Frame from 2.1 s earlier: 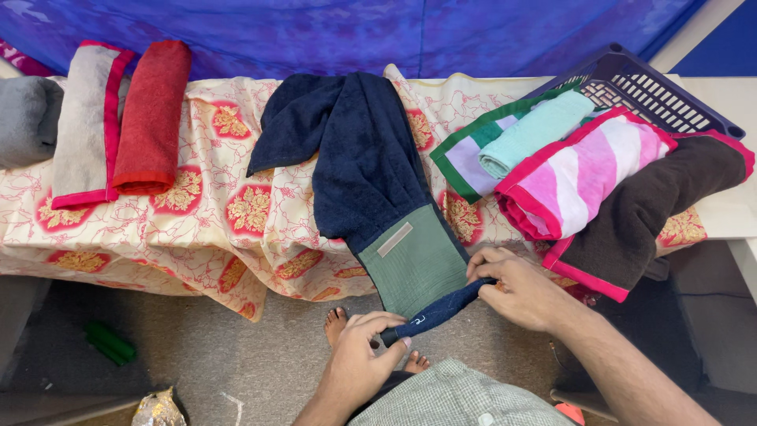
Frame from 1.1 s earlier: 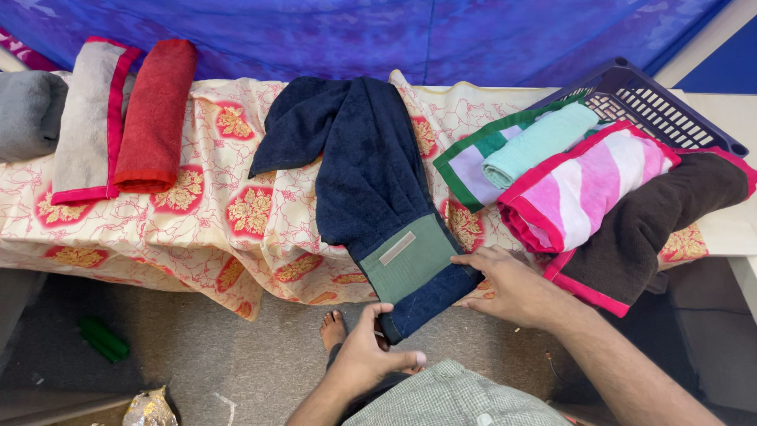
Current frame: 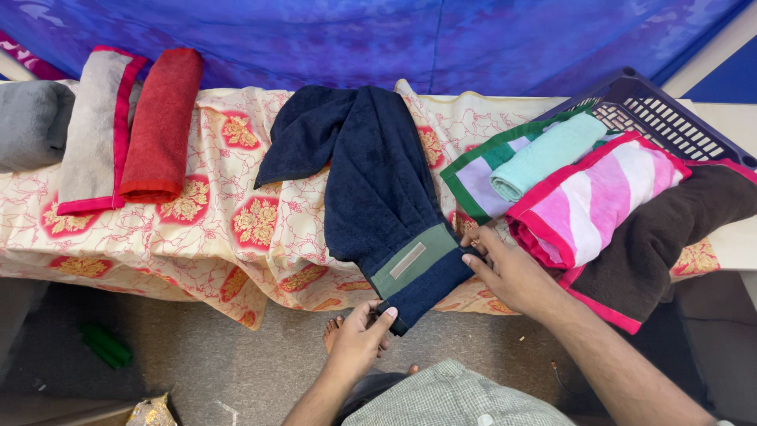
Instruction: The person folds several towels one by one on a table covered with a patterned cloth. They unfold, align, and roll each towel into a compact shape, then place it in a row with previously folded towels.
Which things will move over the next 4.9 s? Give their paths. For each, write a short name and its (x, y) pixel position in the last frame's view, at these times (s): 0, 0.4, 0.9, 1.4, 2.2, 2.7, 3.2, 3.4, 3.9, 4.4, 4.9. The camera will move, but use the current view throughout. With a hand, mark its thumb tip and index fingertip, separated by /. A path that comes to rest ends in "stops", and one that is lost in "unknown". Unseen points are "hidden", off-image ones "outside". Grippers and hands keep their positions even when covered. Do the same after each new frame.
navy blue towel: (376, 193) (378, 194) (378, 188) (374, 187) (371, 186) (374, 185) (372, 187) (370, 186) (364, 183) (361, 177) (357, 175)
left hand: (393, 311)/(391, 311) (388, 307)/(384, 299) (417, 332)/(387, 300) (402, 309)/(385, 299) (402, 307)/(382, 295) (395, 302)/(381, 293) (376, 281)/(365, 274) (378, 274)/(375, 276) (390, 302)/(366, 274) (385, 288)/(365, 264) (360, 262)/(333, 253)
right hand: (465, 260)/(465, 241) (462, 267)/(453, 253) (473, 286)/(454, 249) (469, 271)/(452, 253) (450, 271)/(434, 237) (443, 262)/(434, 241) (436, 233)/(443, 220) (428, 232)/(428, 224) (437, 256)/(425, 226) (441, 258)/(426, 229) (416, 234)/(412, 209)

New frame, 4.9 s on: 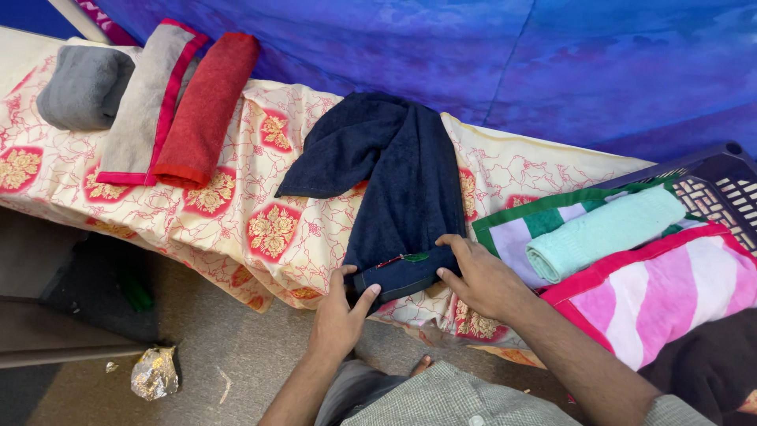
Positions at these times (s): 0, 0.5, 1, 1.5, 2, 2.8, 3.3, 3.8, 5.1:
navy blue towel: (393, 192) (399, 189) (373, 163) (376, 151) (391, 144) (344, 172) (337, 201) (323, 187) (326, 198)
left hand: (376, 286)/(351, 266) (380, 268)/(364, 263) (319, 217)/(338, 242) (351, 132)/(347, 133) (373, 188)/(375, 200) (241, 26)/(289, 19) (291, 113)/(278, 105) (288, 109)/(253, 60) (302, 317)/(305, 282)
right hand: (441, 272)/(444, 241) (431, 271)/(420, 245) (409, 218)/(411, 183) (397, 169)/(411, 161) (408, 145)/(434, 137) (351, 302)/(350, 259) (329, 298)/(333, 258) (307, 301)/(316, 266) (366, 311)/(373, 282)

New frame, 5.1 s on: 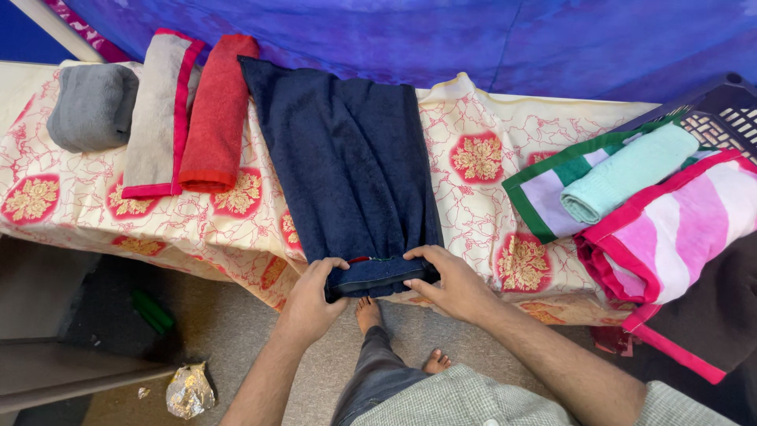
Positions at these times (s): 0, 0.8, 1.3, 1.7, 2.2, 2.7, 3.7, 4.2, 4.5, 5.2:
navy blue towel: (352, 183) (349, 183) (339, 170) (344, 170) (337, 157) (341, 164) (344, 183) (340, 165) (341, 160) (339, 158)
left hand: (346, 301)/(343, 267) (341, 261)/(334, 255) (338, 249)/(316, 232) (325, 223)/(313, 225) (330, 238)/(332, 197) (314, 258)/(320, 211) (334, 240)/(324, 230) (337, 235)/(323, 202) (331, 207)/(317, 194) (311, 214)/(313, 173)
right hand: (408, 285)/(408, 258) (403, 285)/(401, 240) (392, 223)/(407, 206) (382, 241)/(379, 205) (374, 216)/(377, 188) (374, 247)/(378, 217) (387, 266)/(382, 228) (377, 192)/(383, 177) (369, 213)/(376, 182) (375, 196)/(365, 157)

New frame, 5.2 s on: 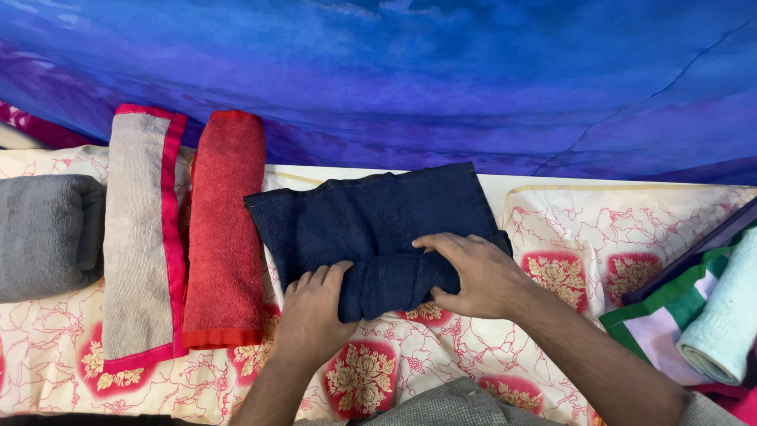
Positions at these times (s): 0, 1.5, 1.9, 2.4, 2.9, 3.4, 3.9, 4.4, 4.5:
navy blue towel: (381, 243) (386, 245) (380, 230) (389, 222) (398, 241) (409, 253) (421, 311) (421, 318) (400, 296)
left hand: (354, 318)/(347, 260) (331, 261)/(301, 225) (327, 261)/(294, 217) (284, 223)/(272, 205) (273, 222)/(271, 227) (249, 242)/(255, 246) (306, 318)/(299, 303) (316, 391)/(309, 373) (299, 393)/(291, 372)
right hand: (436, 295)/(416, 242) (423, 263)/(434, 232) (450, 252)/(464, 202) (500, 182)/(521, 157) (522, 186)/(514, 188) (556, 202)/(549, 205) (534, 279)/(517, 258) (517, 254)/(511, 240) (508, 231)/(507, 209)

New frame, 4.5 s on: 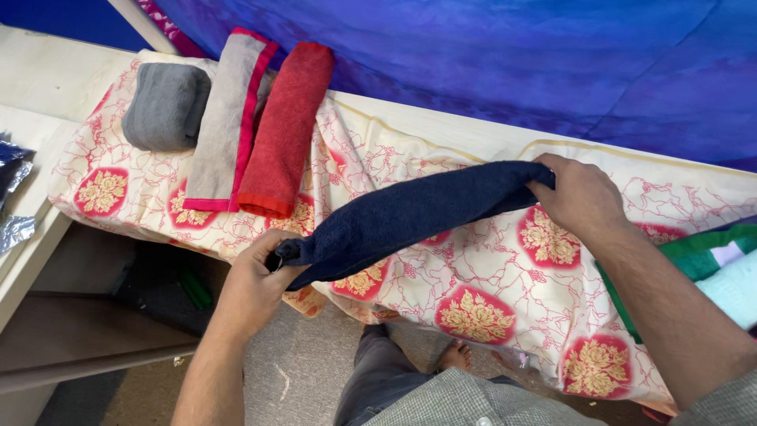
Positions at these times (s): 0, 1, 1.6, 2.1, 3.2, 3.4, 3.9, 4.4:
navy blue towel: (410, 217) (356, 175) (347, 165) (338, 155) (334, 160) stops
left hand: (308, 264)/(306, 249) (325, 283)/(333, 272) (338, 288)/(334, 283) (322, 256)/(327, 253) (235, 197)/(212, 189) (222, 189)/(204, 178) (243, 186)/(227, 181) (330, 221)/(322, 210)
right hand: (533, 191)/(538, 172) (414, 105)/(419, 83) (376, 105)/(402, 71) (339, 180)/(370, 137) (350, 175)/(389, 143) (345, 181)/(380, 144) (359, 193)/(376, 166) (451, 219)/(483, 193)

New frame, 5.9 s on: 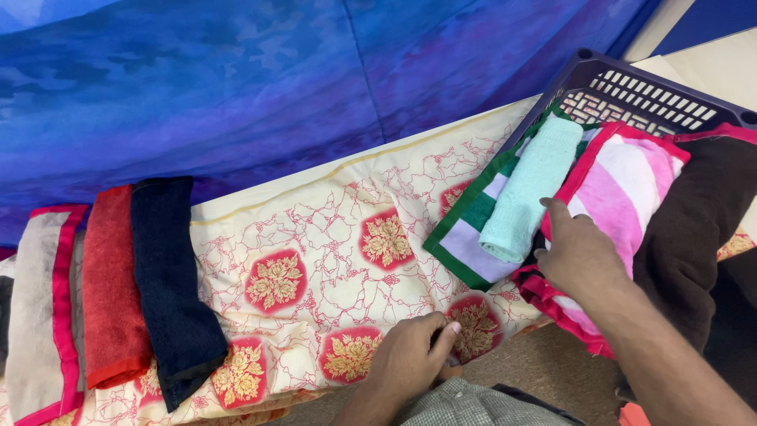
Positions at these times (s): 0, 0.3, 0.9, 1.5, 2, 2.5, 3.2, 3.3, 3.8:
pink and white striped towel: (615, 219) (587, 219) (495, 265) (366, 283) (391, 309) (363, 334) (318, 390) (318, 396) (331, 416)
left hand: (455, 326)/(442, 337) (462, 303)/(458, 303) (418, 273)/(426, 254) (238, 293)/(263, 272) (360, 308)/(341, 287) (321, 282)/(331, 271) (309, 330)/(336, 331) (301, 337)/(333, 323) outside/(365, 365)
right hand: (537, 255)/(547, 199) (513, 215)/(520, 190) (386, 389)/(349, 384) (466, 241)/(439, 242) (415, 253)/(390, 265) (376, 381)/(375, 388) (326, 367)/(344, 320) (318, 379)/(341, 322) (325, 407)/(370, 357)

